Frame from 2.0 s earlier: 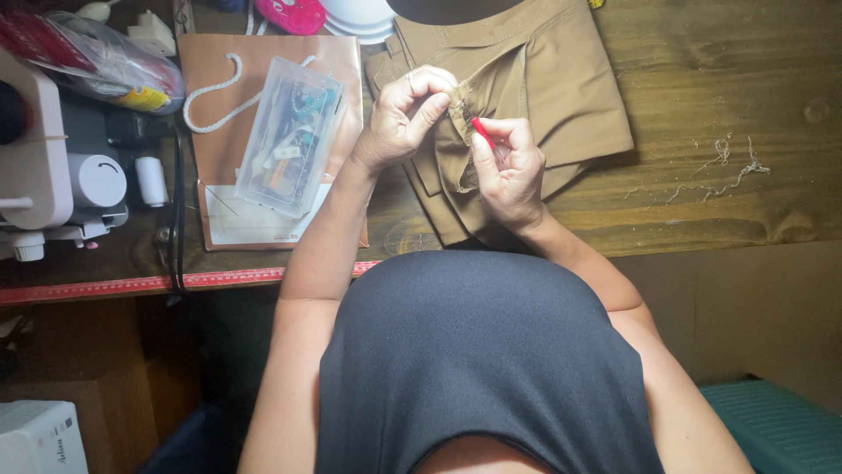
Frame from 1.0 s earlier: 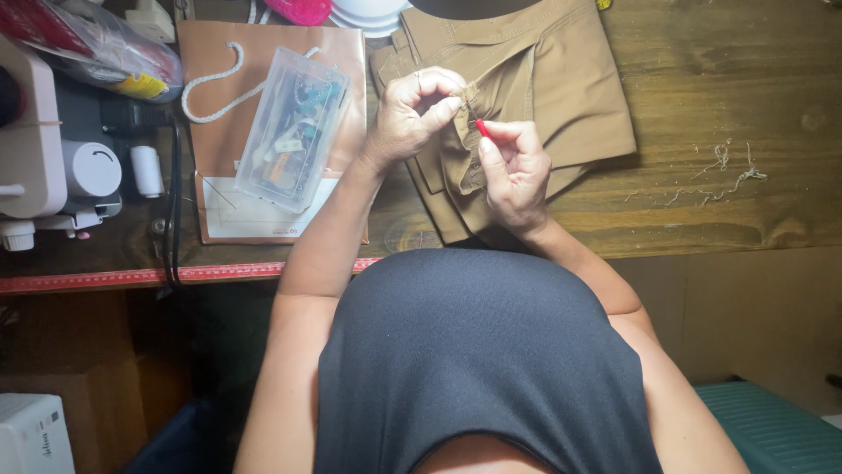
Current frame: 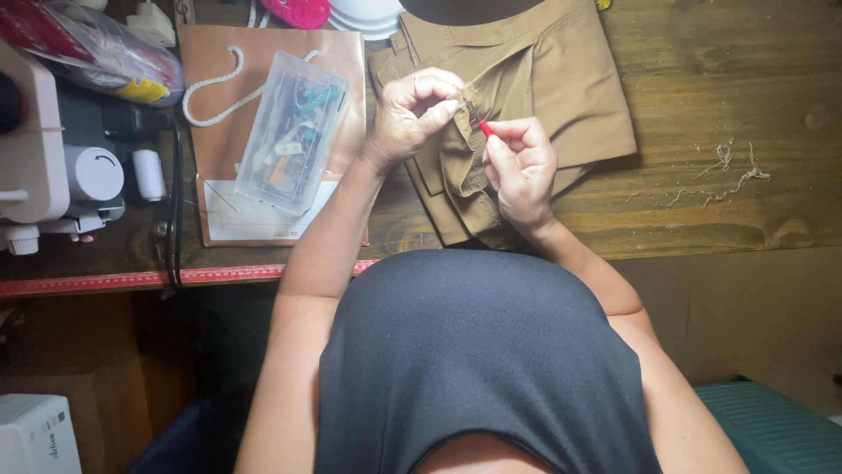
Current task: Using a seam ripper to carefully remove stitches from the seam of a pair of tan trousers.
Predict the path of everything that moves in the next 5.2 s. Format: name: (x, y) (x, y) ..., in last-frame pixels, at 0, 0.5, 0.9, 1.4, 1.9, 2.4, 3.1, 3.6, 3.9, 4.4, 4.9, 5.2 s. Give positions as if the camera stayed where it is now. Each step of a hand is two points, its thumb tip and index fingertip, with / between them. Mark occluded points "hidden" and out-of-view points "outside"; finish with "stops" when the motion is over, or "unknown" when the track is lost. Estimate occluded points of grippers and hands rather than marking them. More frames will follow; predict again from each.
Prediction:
tan trousers: (518, 103) (518, 102) (515, 103) (517, 100) (515, 97) (509, 105) (500, 115) (499, 115) (497, 116) stops
red-handled seam ripper: (483, 126) (482, 126) (475, 121) (477, 113) (490, 120) (492, 58) (473, 40) (481, 47) (480, 50) (508, 49) (500, 61) (490, 69)
left hand: (457, 103)/(458, 104) (461, 107)/(462, 106) (457, 104)/(461, 104) (460, 106)/(463, 108) (453, 105)/(456, 107) (431, 90)/(424, 81) (442, 89)/(451, 73) (449, 93)/(453, 71) (449, 90)/(450, 80) (435, 77)/(437, 66) stops
right hand: (491, 138)/(491, 133) (491, 138)/(491, 133) (480, 136)/(482, 124) (485, 122)/(484, 117) (502, 129)/(498, 116) (451, 96)/(464, 81) (468, 84)/(468, 84) (465, 85)/(467, 85) (463, 88)/(469, 87) (481, 90)/(482, 92) (477, 96)/(477, 96) (467, 87)/(472, 78)

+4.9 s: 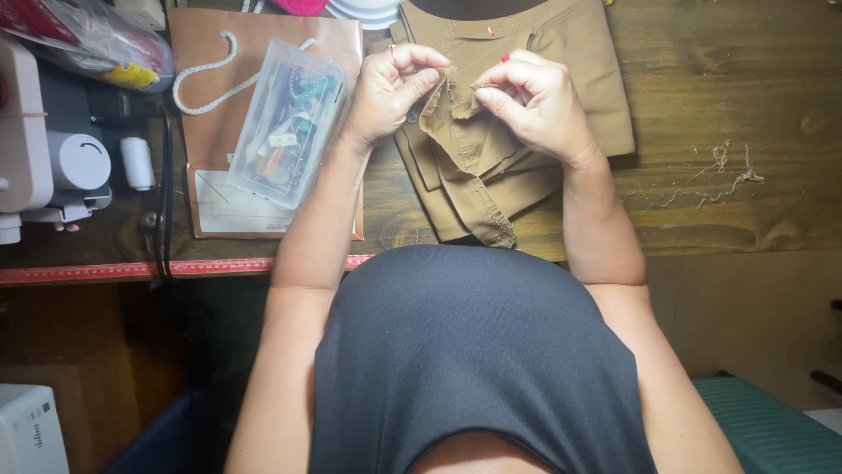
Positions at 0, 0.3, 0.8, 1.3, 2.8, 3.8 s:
red-handled seam ripper: (504, 57) (493, 66) (504, 83) (487, 75) (482, 76) (484, 53)
left hand: (439, 74)/(444, 64) (438, 71)/(443, 63) (438, 67)/(444, 63) (458, 91)/(443, 67) (444, 76)/(431, 49) (441, 71)/(425, 61)
right hand: (479, 93)/(479, 93) (470, 83)/(475, 74) (465, 92)/(470, 84) (456, 76)/(460, 80) (454, 76)/(454, 79) (440, 84)/(450, 79)

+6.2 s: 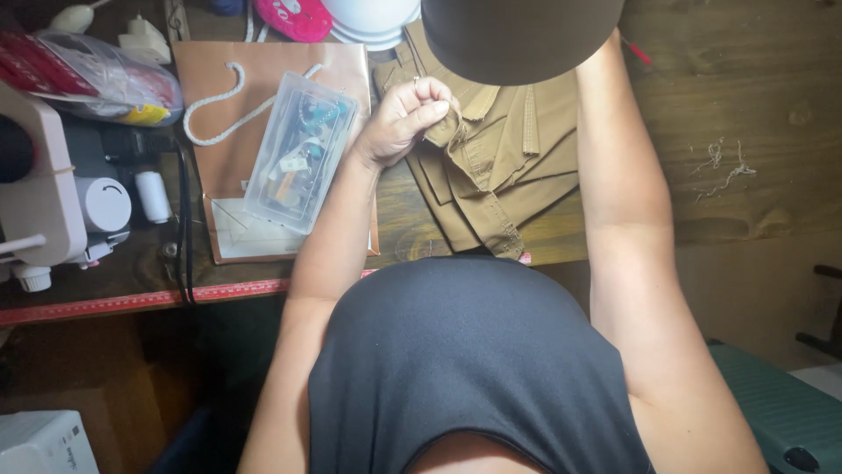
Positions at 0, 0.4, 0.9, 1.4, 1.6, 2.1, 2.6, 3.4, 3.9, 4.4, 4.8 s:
tan trousers: (507, 129) (498, 126) (494, 127) stops
left hand: (448, 106)/(453, 110) (448, 113)/(458, 111) (463, 135)/(465, 122) (464, 137)/(465, 122) (465, 138)/(456, 120) (458, 117)/(442, 109) (464, 109)/(450, 97) (458, 126)/(459, 117) (461, 131)/(461, 122) (462, 131)/(458, 126) (453, 125)/(468, 109)
right hand: (563, 3)/outside (502, 72)/(512, 47) (489, 120)/(503, 115) (487, 121)/(499, 121) (487, 121)/(500, 119) (479, 130)/(489, 134) (494, 115)/(505, 116) (487, 116)/(500, 118) (488, 120)/(501, 122) (475, 130)/(483, 136) (490, 115)/(505, 116)

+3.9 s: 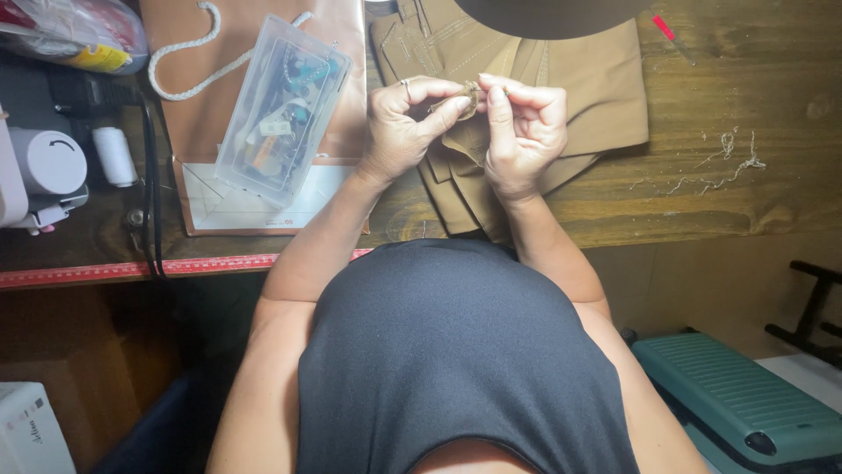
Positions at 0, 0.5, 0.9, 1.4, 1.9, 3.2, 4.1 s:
left hand: (464, 102)/(465, 92) (466, 103)/(461, 96) (456, 95)/(473, 78) (470, 86)/(465, 88) (465, 105)/(466, 85) stops
right hand: (496, 91)/(510, 93) (481, 101)/(490, 109) (497, 86)/(514, 87) (497, 77)/(511, 76) (492, 89)/(509, 92) (503, 90)/(516, 91) (494, 98)/(503, 100)

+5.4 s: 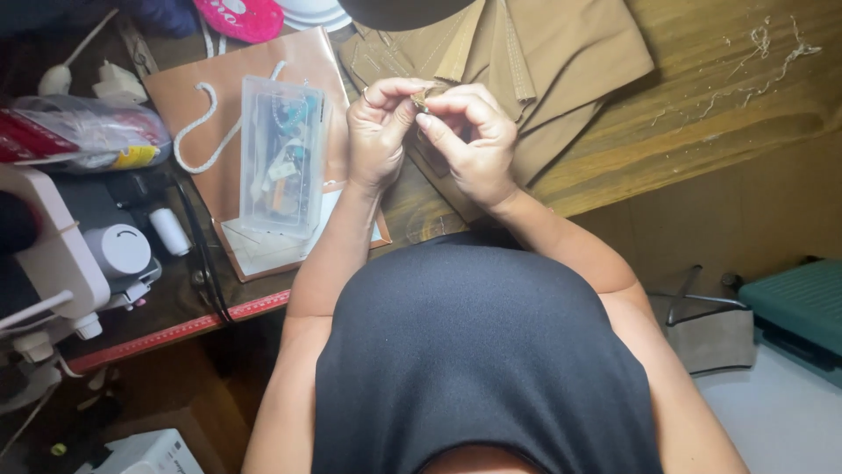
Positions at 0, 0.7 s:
left hand: (421, 100)/(421, 91) (400, 64)/(385, 44)
right hand: (422, 119)/(429, 106) (460, 125)/(473, 96)

